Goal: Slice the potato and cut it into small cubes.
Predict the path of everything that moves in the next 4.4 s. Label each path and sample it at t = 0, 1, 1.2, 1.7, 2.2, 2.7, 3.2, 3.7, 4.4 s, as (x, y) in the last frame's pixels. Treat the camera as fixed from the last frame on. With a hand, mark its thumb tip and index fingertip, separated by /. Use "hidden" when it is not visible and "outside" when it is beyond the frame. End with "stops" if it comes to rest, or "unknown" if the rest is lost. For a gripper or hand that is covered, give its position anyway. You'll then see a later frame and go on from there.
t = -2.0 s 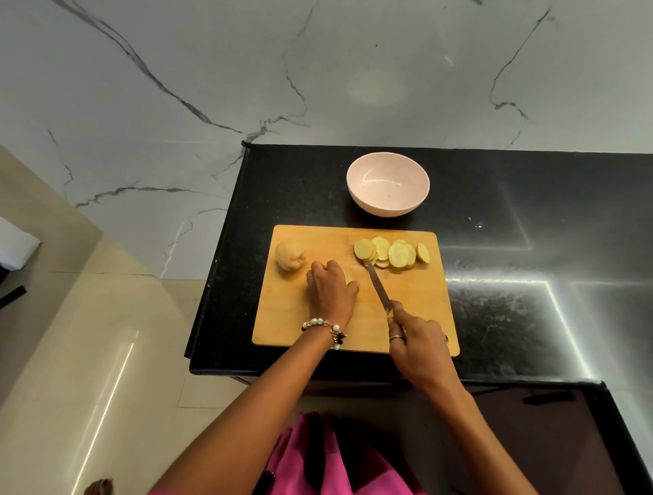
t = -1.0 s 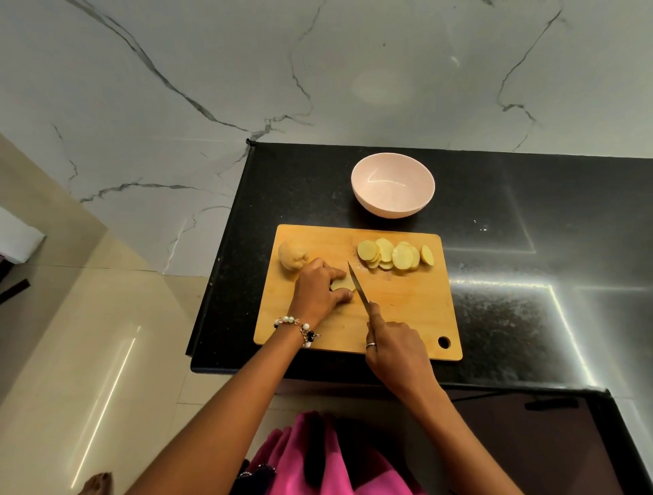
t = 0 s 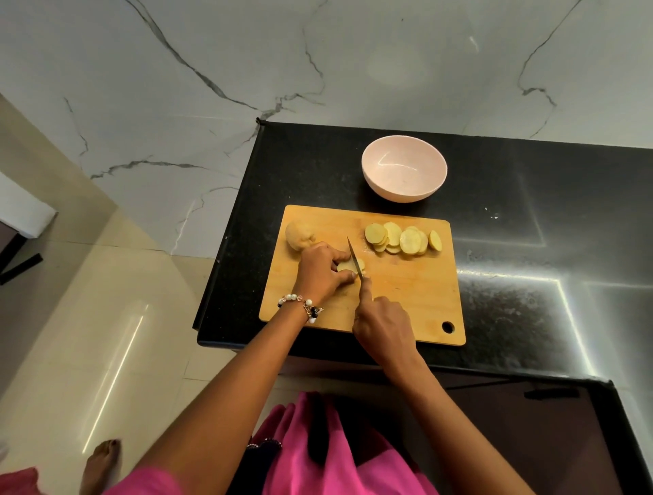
yellow-handled knife: (361, 277) (369, 308) (363, 287) (357, 297) (356, 289) (349, 289) (355, 290) (349, 286) (380, 302)
potato slice: (350, 266) (350, 268) (351, 269) (352, 269) (352, 269) (352, 269) (351, 269) (352, 271) (389, 289)
left hand: (357, 273)/(348, 251) (349, 272)/(341, 255) (348, 271)/(340, 254) (350, 271)/(341, 256) (344, 274)/(337, 257) (346, 271)/(338, 261) (339, 274)/(338, 261) (324, 263)/(328, 253) (317, 260)/(328, 255)
right hand: (368, 303)/(369, 264) (375, 334)/(378, 292) (367, 308)/(370, 271) (365, 328)/(365, 284) (362, 306)/(364, 270) (355, 335)/(358, 292) (361, 315)/(363, 275) (351, 313)/(356, 274) (375, 333)/(394, 296)

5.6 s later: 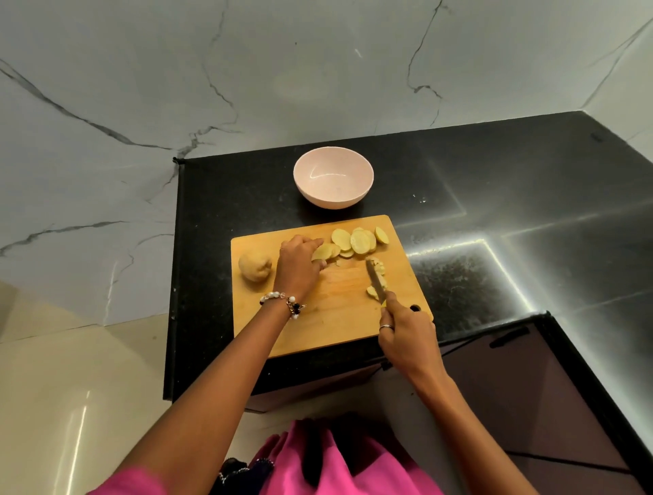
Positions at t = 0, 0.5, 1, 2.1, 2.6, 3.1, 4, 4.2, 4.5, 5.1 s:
yellow-handled knife: (382, 294) (355, 298) (381, 296) (392, 291) (414, 299) (389, 294) (369, 295) (366, 296) (340, 293) (367, 280)
potato slice: hidden hidden hidden hidden hidden hidden hidden (310, 262) (310, 262) (325, 278)
potato slice: (322, 252) (317, 252) (317, 239) hidden (313, 282) (318, 276) (303, 255) (299, 249) (284, 245) (307, 244)
left hand: (323, 259)/(319, 234) (323, 257)/(313, 229) (327, 242)/(311, 221) (341, 275)/(331, 251) (358, 273)/(375, 243) (326, 278)/(319, 251) (318, 260)/(301, 245) (310, 251)/(294, 240) (296, 244)/(277, 236) (332, 291)/(326, 265)
right hand: (387, 305)/(388, 281) (361, 307)/(359, 285) (387, 307)/(386, 285) (399, 315)/(397, 288) (424, 308)/(418, 292) (401, 305)/(395, 287) (380, 305)/(375, 290) (374, 303)/(368, 287) (349, 297)/(341, 280) (375, 285)/(369, 274)

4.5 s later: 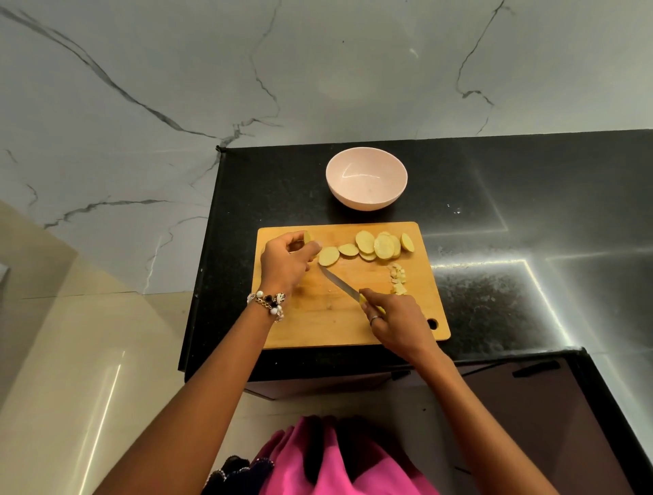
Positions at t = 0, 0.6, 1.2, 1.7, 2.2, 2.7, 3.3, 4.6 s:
yellow-handled knife: (356, 295) (385, 286) (376, 297) (362, 309) (352, 306) (354, 317) (349, 305) (346, 321)
potato slice: (329, 256) (342, 278) (333, 286) stops
potato slice: (307, 240) (330, 242) stops
left hand: (318, 241)/(302, 231) (348, 292)/(345, 265) (325, 292)/(343, 262) (344, 291)/(332, 261) (339, 291)/(324, 250) (340, 290)/(320, 249) (335, 290)/(315, 249) (332, 287)/(311, 250)
right hand: (364, 300)/(359, 282) (392, 292)/(387, 280) (382, 305)/(385, 287) (363, 320)/(369, 297) (362, 331)/(364, 293) (363, 344)/(366, 306) (357, 328)/(361, 293) (358, 355)/(358, 312)

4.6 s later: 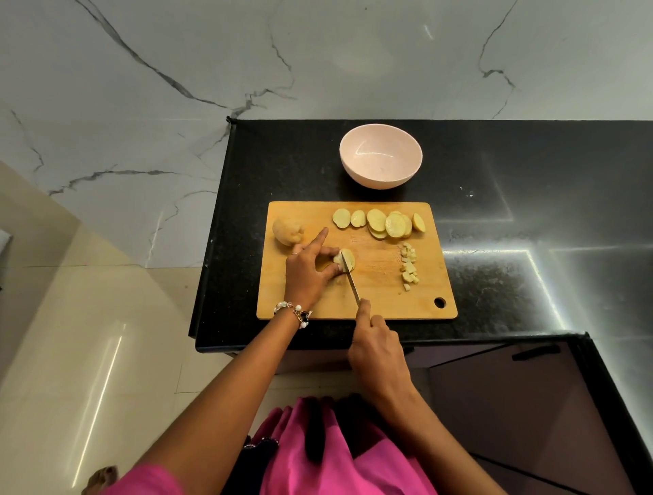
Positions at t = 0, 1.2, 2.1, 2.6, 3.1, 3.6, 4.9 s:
yellow-handled knife: (356, 295) (382, 276) (376, 275) (363, 273) (368, 290) (354, 268) (350, 270)
left hand: (343, 262)/(323, 224) (355, 255)/(331, 244) (357, 266)/(344, 237) (355, 265)/(347, 239) (354, 266)/(345, 239) (347, 265)/(340, 243) (342, 265)/(337, 247)
right hand: (367, 328)/(369, 287) (387, 287)/(388, 266) (380, 291)/(384, 263) (372, 301)/(375, 265) (374, 319)/(380, 281) (363, 296)/(368, 259) (360, 296)/(362, 258)

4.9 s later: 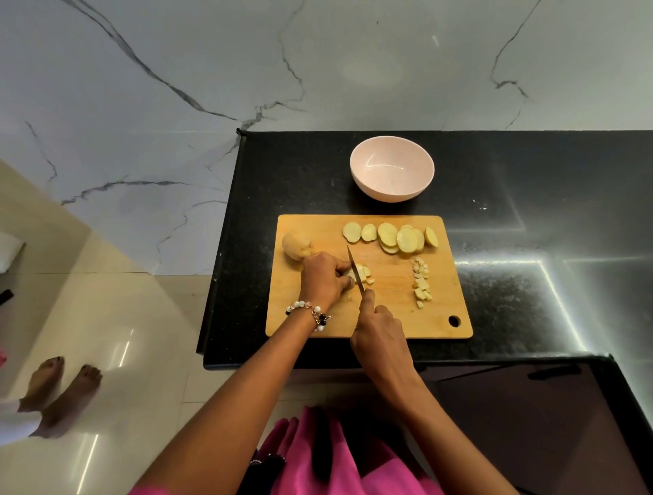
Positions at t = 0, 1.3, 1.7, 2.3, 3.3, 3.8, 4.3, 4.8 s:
yellow-handled knife: (361, 287) (363, 307) (356, 292) (412, 295) (410, 283) (393, 286) (375, 296) (369, 293)
potato slice: (360, 275) (361, 274) (361, 274) (417, 276) hidden hidden hidden hidden
potato slice: (352, 232) (352, 232) (352, 232) (352, 232) (352, 235) (353, 276) stops
left hand: (352, 280)/(348, 262) (336, 272)/(331, 244) (316, 261)/(324, 249) (336, 241)/(341, 222) (356, 245)/(353, 221) (356, 287)/(350, 263) (358, 283)/(352, 247) (357, 282)/(349, 246)
right hand: (372, 314)/(374, 275) (371, 336)/(376, 294) (362, 325)/(370, 284) (419, 323)/(426, 288) (416, 298)/(420, 278) (399, 300)/(403, 279) (376, 314)/(386, 285) (376, 324)/(382, 284)

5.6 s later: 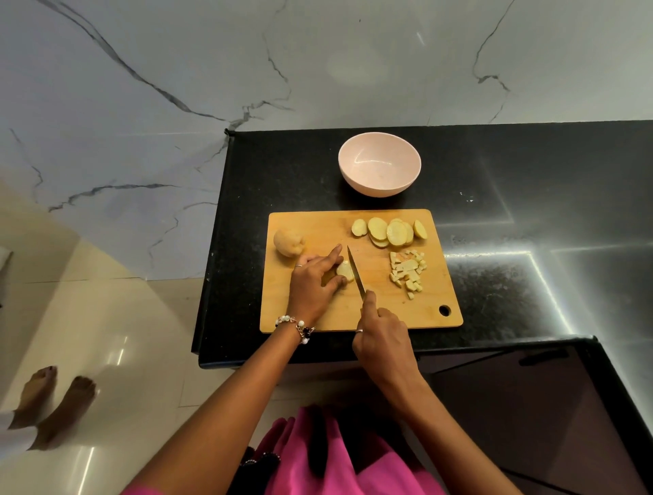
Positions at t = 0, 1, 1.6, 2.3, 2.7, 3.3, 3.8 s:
yellow-handled knife: (361, 289) (360, 293) (350, 285) (349, 289) (354, 299) (387, 285) (377, 285)
left hand: (344, 275)/(337, 242) (343, 274)/(332, 242) (342, 272)/(325, 237) (337, 269)/(312, 234) (338, 268)/(313, 235) (361, 267)/(334, 258) (345, 278)/(352, 240)
right hand: (370, 316)/(373, 278) (366, 328)/(372, 297) (364, 345)/(364, 305) (362, 325)/(361, 293) (367, 348)/(368, 314) (393, 300)/(393, 279) (382, 301)/(384, 280)

